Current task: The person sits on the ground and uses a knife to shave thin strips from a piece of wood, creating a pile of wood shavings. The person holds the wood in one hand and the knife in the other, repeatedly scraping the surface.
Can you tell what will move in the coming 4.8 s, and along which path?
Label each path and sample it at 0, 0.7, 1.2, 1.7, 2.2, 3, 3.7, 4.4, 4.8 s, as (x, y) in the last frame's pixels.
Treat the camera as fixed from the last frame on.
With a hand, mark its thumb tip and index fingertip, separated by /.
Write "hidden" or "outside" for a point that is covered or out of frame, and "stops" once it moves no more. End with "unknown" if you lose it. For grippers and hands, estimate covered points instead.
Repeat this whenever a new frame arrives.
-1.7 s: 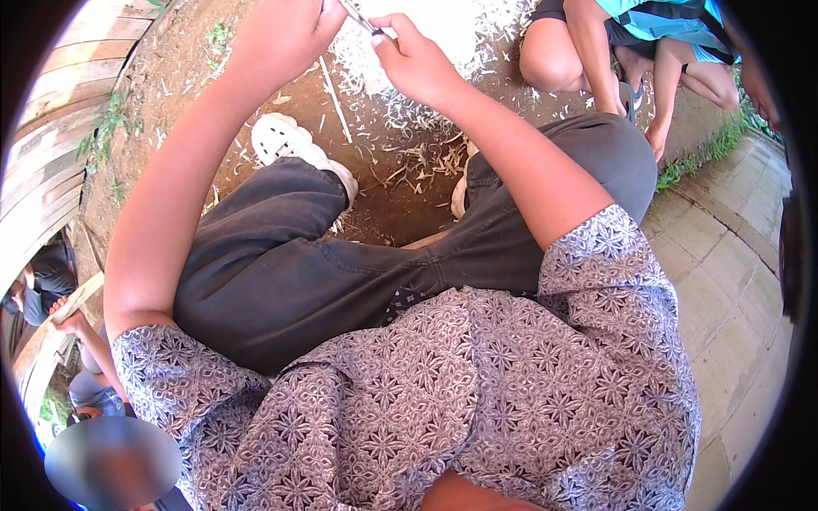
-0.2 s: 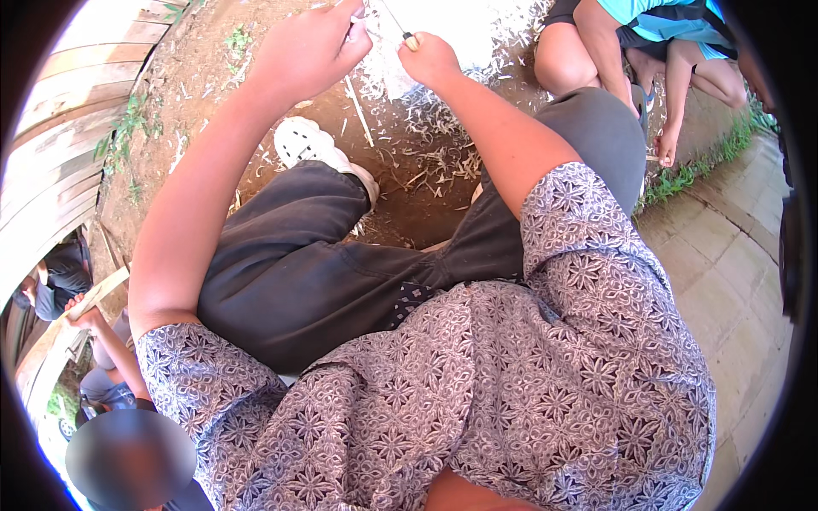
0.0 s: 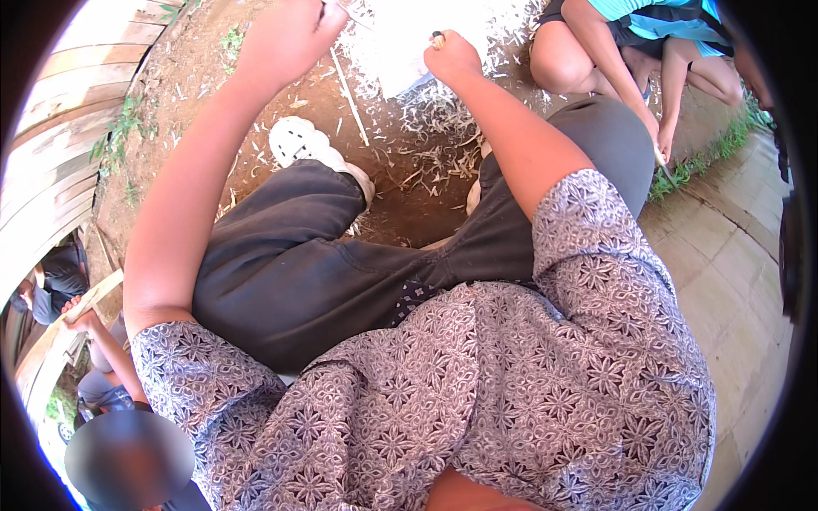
knife with wooden handle: (437, 36) (409, 55) (413, 53) (410, 58) (385, 35) (430, 67) (405, 47) (420, 62) (373, 8)
thin pale wooden stick: (354, 18) (380, 23) (383, 24) (373, 17) (355, 13) (354, 9) (375, 11) (379, 11) (379, 3)
left hand: (332, 10)/(315, 16) outside/(331, 6) outside/(330, 16) outside/(330, 8) (335, 2)/(319, 23) outside/(322, 9) outside/(339, 11) outside/(353, 2) outside/(334, 10)
right hand: (429, 48)/(438, 40) (412, 66)/(415, 53) (416, 64)/(418, 53) (419, 72)/(420, 60) (387, 45)/(386, 32) (430, 70)/(431, 60) (405, 53)/(411, 49) (420, 61)/(428, 57) (374, 20)/(380, 16)

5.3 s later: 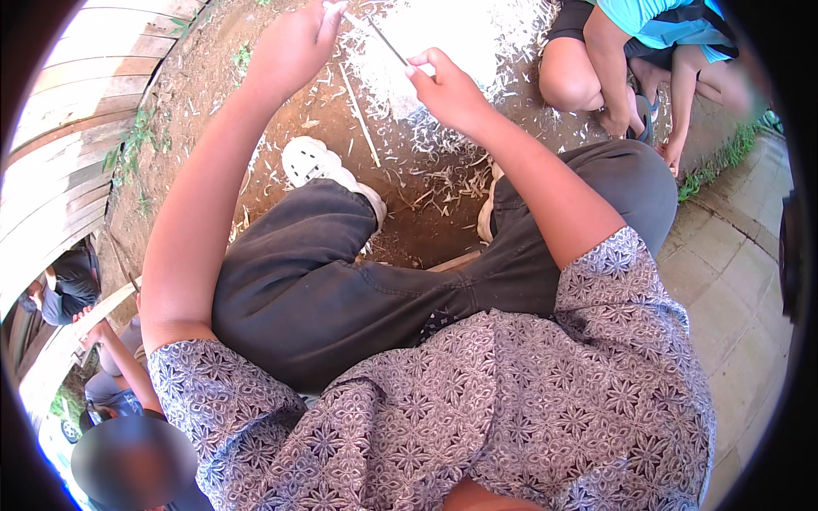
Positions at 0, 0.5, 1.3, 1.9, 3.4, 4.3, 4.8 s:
knife with wooden handle: (404, 63) (449, 89) (454, 56) (402, 46) (444, 87) (425, 81) (387, 33)
thin pale wooden stick: (362, 27) (371, 25) (365, 22) (380, 31) hidden (370, 27) (373, 26)
left hand: (340, 8)/(323, 34) (349, 11)/(329, 29) (353, 15)/(323, 36) (366, 9)/(350, 7) (380, 9)/(331, 31) (342, 14)/(324, 24) (349, 20)/(332, 26)
right hand: (409, 74)/(412, 68) (447, 94)/(454, 90) (439, 60)/(455, 48) (406, 58)/(406, 50) (441, 92)/(448, 87) (419, 82)/(428, 76) (390, 46)/(394, 43)

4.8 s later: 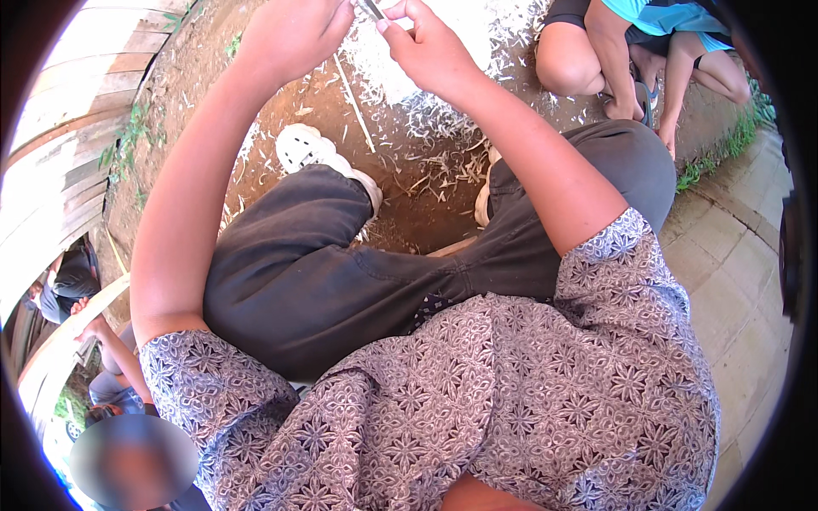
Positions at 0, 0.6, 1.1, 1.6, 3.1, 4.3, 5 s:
knife with wooden handle: (380, 17) (381, 18) (414, 36) (416, 38) (427, 78) (438, 78) (414, 49)
thin pale wooden stick: (364, 9) (365, 11) (369, 20) (363, 17) (378, 25) (374, 24) (371, 31)
right hand: (382, 29)/(387, 27) (383, 27)/(390, 22) (413, 49)/(421, 44) (398, 43)/(408, 45) (429, 81)/(435, 93) (435, 83)/(437, 96) (418, 60)/(419, 75)

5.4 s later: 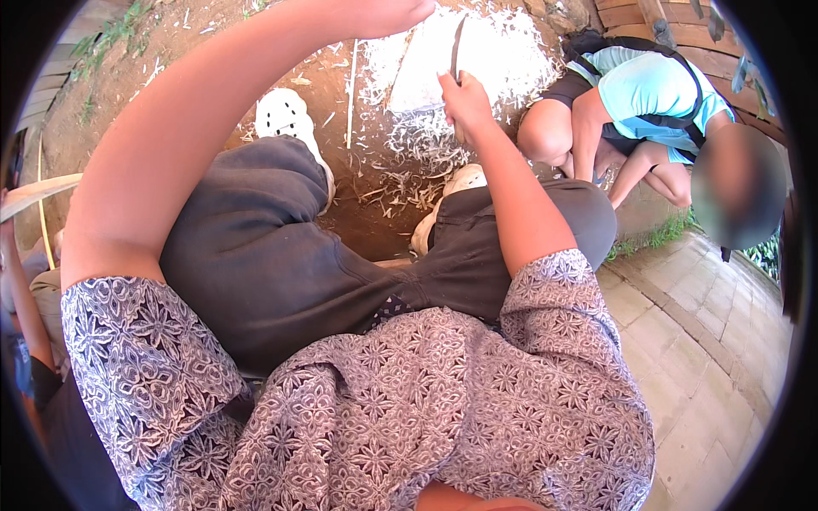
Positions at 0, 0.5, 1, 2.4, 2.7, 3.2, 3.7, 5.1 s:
knife with wooden handle: (454, 72) (451, 59) (453, 57) (451, 61) (451, 62) (465, 68) (429, 83) (434, 65)
left hand: outside/(391, 2) (432, 17)/(411, 19) (428, 12)/(408, 14) (429, 7)/(399, 10) (440, 6)/(401, 12) outside/(402, 0) (441, 18)/(406, 15) (453, 17)/(402, 14)
right hand: (440, 78)/(439, 82) (425, 62)/(438, 66) (433, 60)/(436, 65) (421, 66)/(432, 69) (426, 64)/(431, 69) (451, 68)/(453, 69) (423, 93)/(431, 82) (425, 66)/(435, 59)

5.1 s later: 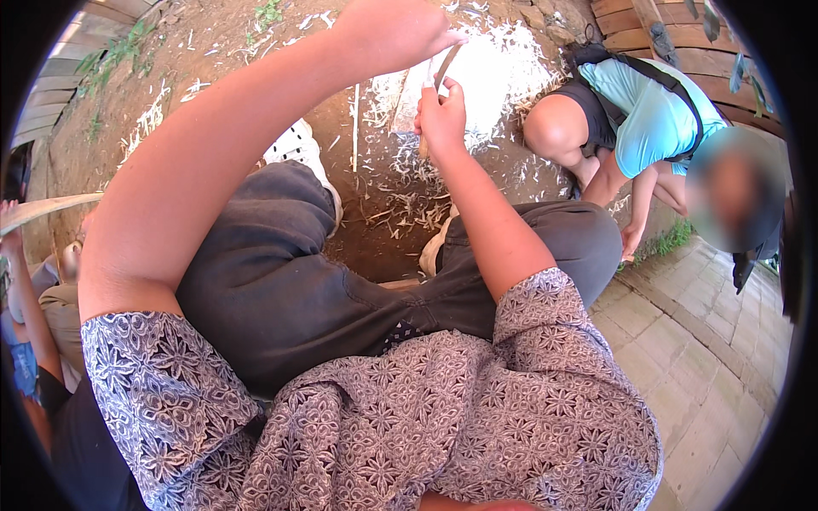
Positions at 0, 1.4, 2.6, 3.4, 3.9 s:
knife with wooden handle: (436, 86) (448, 85) (438, 83) (433, 78) (447, 121)
left hand: (451, 39)/(401, 38) (427, 32)/(399, 37) (438, 39)/(410, 40) (437, 34)/(395, 37) (424, 24)/(383, 31)
right hand: (428, 88)/(437, 79) (430, 82)/(432, 85) (432, 93)/(439, 87) (432, 91)/(437, 77) (440, 125)/(444, 115)

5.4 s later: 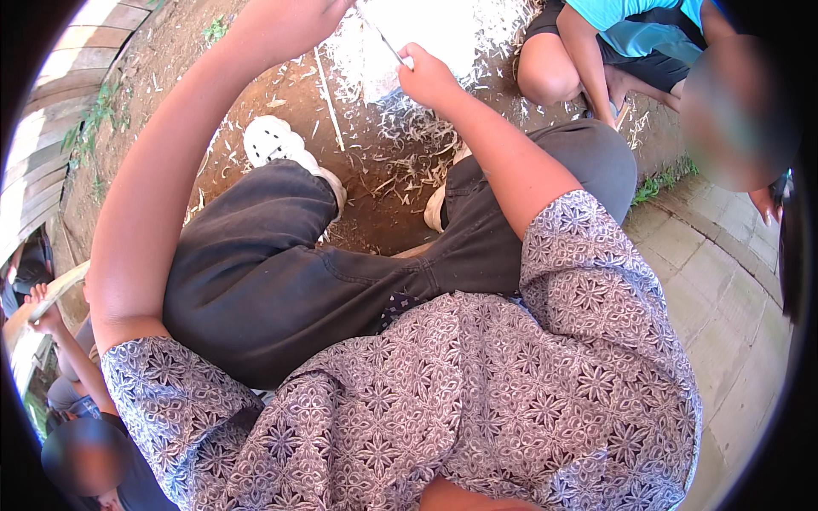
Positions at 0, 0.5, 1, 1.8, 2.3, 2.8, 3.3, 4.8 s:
knife with wooden handle: (399, 57) (385, 43) (415, 54) (409, 74) (393, 66) (408, 70) (395, 65) (378, 38)
thin pale wooden stick: (369, 23) (362, 23) hidden hidden hidden hidden (303, 3) outside
left hand: outside/(312, 15) outside/(311, 15) outside/(295, 8) outside/(294, 10) outside/(294, 13) outside outside outside/(306, 5)
right hand: (396, 66)/(397, 56) (385, 57)/(388, 46) (408, 66)/(413, 55) (409, 82)/(407, 66) (395, 77)/(395, 58) (407, 76)/(411, 62) (378, 67)/(388, 84) (380, 47)/(376, 32)

